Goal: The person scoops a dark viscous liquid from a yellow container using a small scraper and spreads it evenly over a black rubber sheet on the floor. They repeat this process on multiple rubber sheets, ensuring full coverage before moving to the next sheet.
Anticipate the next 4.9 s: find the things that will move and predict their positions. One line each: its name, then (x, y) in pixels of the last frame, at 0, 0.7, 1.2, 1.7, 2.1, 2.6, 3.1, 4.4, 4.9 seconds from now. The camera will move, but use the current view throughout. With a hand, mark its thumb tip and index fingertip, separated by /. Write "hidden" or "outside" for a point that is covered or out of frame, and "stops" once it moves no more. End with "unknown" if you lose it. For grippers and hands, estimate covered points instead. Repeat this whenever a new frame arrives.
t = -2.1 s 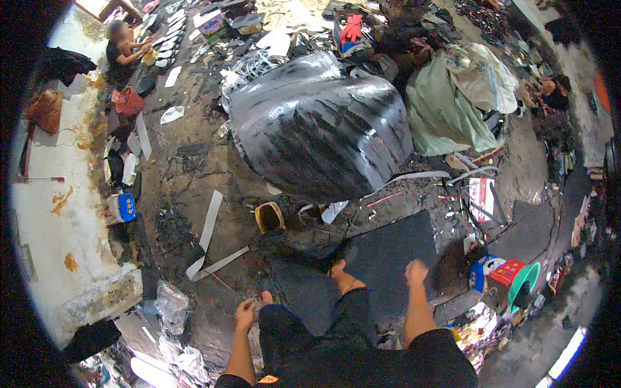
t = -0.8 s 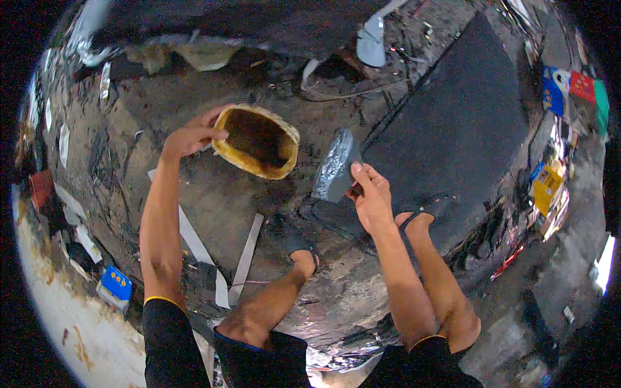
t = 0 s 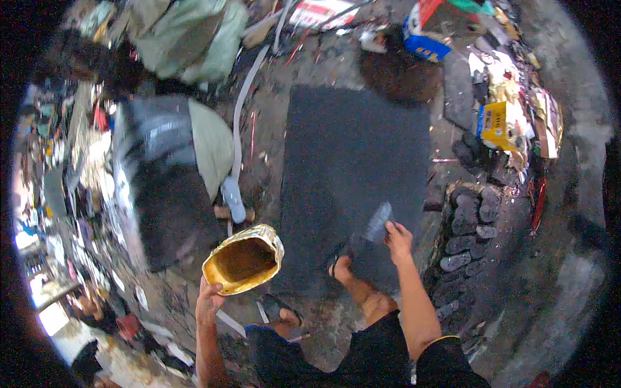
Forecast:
yellow glue container: (243, 260) (371, 111) (401, 111) (416, 109) (418, 106) (415, 115) (293, 114) (262, 212) (231, 287)
small black and pink scraper: (378, 223) (418, 225) (434, 187) (447, 160) (446, 157) (433, 148) (415, 160) hidden hidden
left hand: (223, 281)/(221, 254) (360, 103)/(357, 88) (394, 105)/(396, 80) (410, 110)/(416, 77) (411, 106)/(415, 83) (407, 117)/(408, 110) (282, 139)/(278, 122) (270, 244)/(262, 224) (239, 283)/(238, 276)
right hand: (392, 223)/(393, 223) (429, 230)/(426, 235) (437, 191)/(435, 192) (443, 163)/(450, 163) (439, 157)/(449, 159) (423, 155)/(428, 150) (413, 175)/(415, 165) (418, 192)/(422, 185) (443, 145)/(449, 138)

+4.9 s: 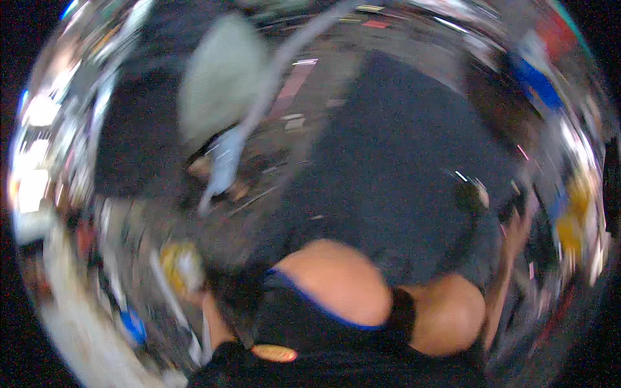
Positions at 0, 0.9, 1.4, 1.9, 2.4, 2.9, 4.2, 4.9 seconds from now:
small black and pink scraper: hidden (440, 271) (466, 322) (436, 308) (508, 217) (523, 159) (430, 313) (516, 206)
left hand: (190, 271)/(195, 261) (224, 151)/(230, 151) (364, 60)/(360, 46) (371, 87)/(368, 70) (378, 99)/(376, 81) (375, 95)/(375, 77) (353, 74)/(351, 63) (360, 98)/(360, 76)
right hand: (518, 214)/(525, 208) (447, 287)/(447, 273) (459, 329)/(463, 333) (435, 299)/(431, 309) (505, 209)/(505, 224) (519, 158)/(526, 167) (414, 316)/(424, 310) (513, 230)/(518, 213)

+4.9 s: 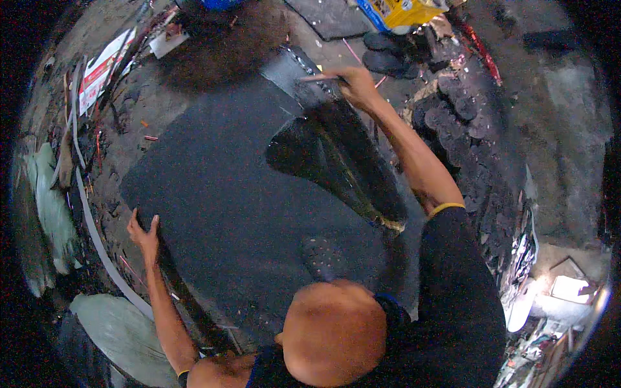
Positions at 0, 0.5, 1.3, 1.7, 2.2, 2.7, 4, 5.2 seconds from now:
small black and pink scraper: (318, 79) (358, 165) (404, 227) (378, 180) (284, 70) (191, 90) (169, 138) (154, 161)
left hand: (154, 217)/(133, 208) (140, 227)/(121, 218) (147, 213)/(128, 207) (139, 220)/(124, 217) (134, 221)/(127, 221) (135, 234)/(128, 236) (148, 227)/(142, 226) (173, 241)/(161, 240)
right hand: (343, 92)/(326, 79) (371, 167)/(360, 159) (407, 226)/(415, 226) (367, 186)/(377, 191) (275, 77)/(294, 77) (208, 103)/(200, 89) (178, 148)/(171, 137) (157, 169)/(160, 157)

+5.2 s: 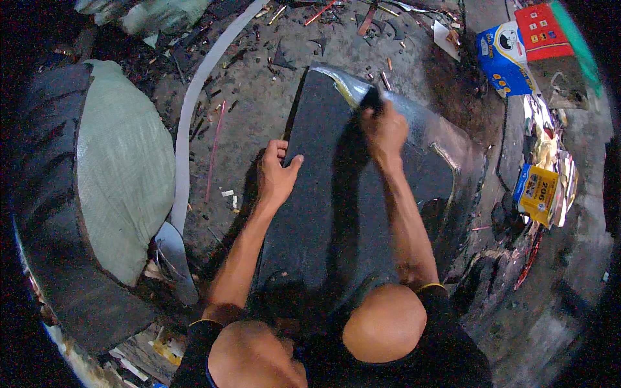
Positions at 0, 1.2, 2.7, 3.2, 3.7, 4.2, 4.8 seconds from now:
small black and pink scraper: (372, 100) (315, 112) (335, 99) (319, 116) (322, 149) (441, 225) (450, 212)
left hand: (300, 160)/(287, 142) (266, 220)/(258, 198) (284, 220)/(276, 201) (275, 239)/(269, 222) (264, 257)/(254, 239) (251, 247)/(241, 228) (261, 240)/(252, 218)
right hand: (367, 107)/(379, 105) (345, 104)/(332, 98) (341, 114)/(348, 106) (326, 132)/(318, 120) (345, 142)/(329, 136) (448, 234)/(448, 222) (442, 218)/(452, 215)

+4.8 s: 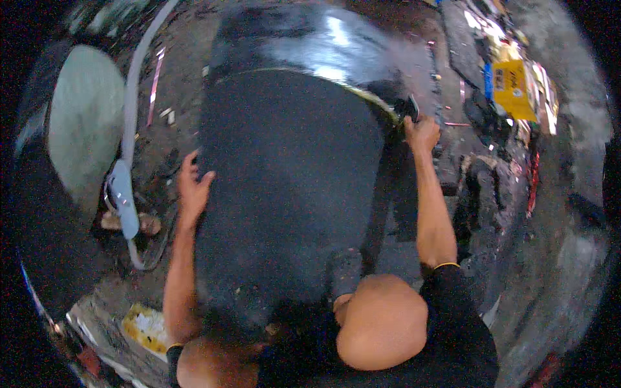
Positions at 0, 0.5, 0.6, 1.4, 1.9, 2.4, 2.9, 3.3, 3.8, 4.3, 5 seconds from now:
small black and pink scraper: (411, 109) (225, 66) (219, 87) (265, 106) (411, 157) (400, 133) (204, 138) (213, 147) (315, 142) (404, 207) (414, 272)
left hand: (211, 174)/(197, 151) (219, 184)/(212, 169) (216, 186)/(208, 169) (206, 215)/(195, 200) (197, 205)/(185, 186) (213, 223)/(199, 205) (220, 226)/(210, 213) (219, 241)/(211, 229) (212, 261)/(197, 240) (194, 254)/(181, 229) (206, 268)/(193, 248)
right hand: (404, 116)/(416, 114) (240, 74)/(240, 65) (227, 96)/(220, 88) (288, 91)/(274, 89) (418, 175)/(415, 162) (393, 142)/(405, 138) (215, 143)/(211, 135) (236, 141)/(224, 137) (329, 133)/(312, 130) (420, 210)/(408, 203) (409, 278)/(415, 274)

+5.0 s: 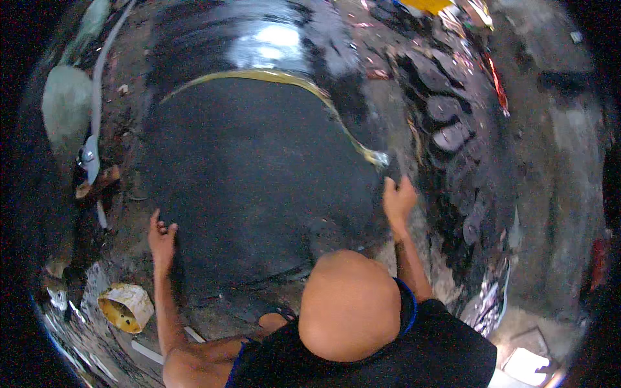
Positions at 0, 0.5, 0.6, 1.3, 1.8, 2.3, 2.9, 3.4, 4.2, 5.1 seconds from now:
small black and pink scraper: (391, 169) (256, 57) (213, 63) (169, 124) (346, 122) (377, 207) (377, 144) (167, 119) (267, 129) (376, 157)
left hand: (173, 225)/(158, 207) (187, 232)/(169, 216) (189, 231)/(172, 215) (185, 235)/(170, 221) (165, 234)/(151, 219) (172, 260)/(162, 247) (198, 263)/(184, 249) (204, 265)/(197, 260) (196, 282)/(185, 278) (247, 265)/(243, 264)
right hand: (388, 177)/(394, 172) (257, 66)/(270, 61) (215, 72)/(227, 64) (186, 99)/(173, 104) (371, 119)/(353, 116) (397, 209)/(389, 197) (365, 151)/(379, 152) (172, 125)/(179, 111) (280, 116)/(261, 122) (390, 166)/(381, 153)

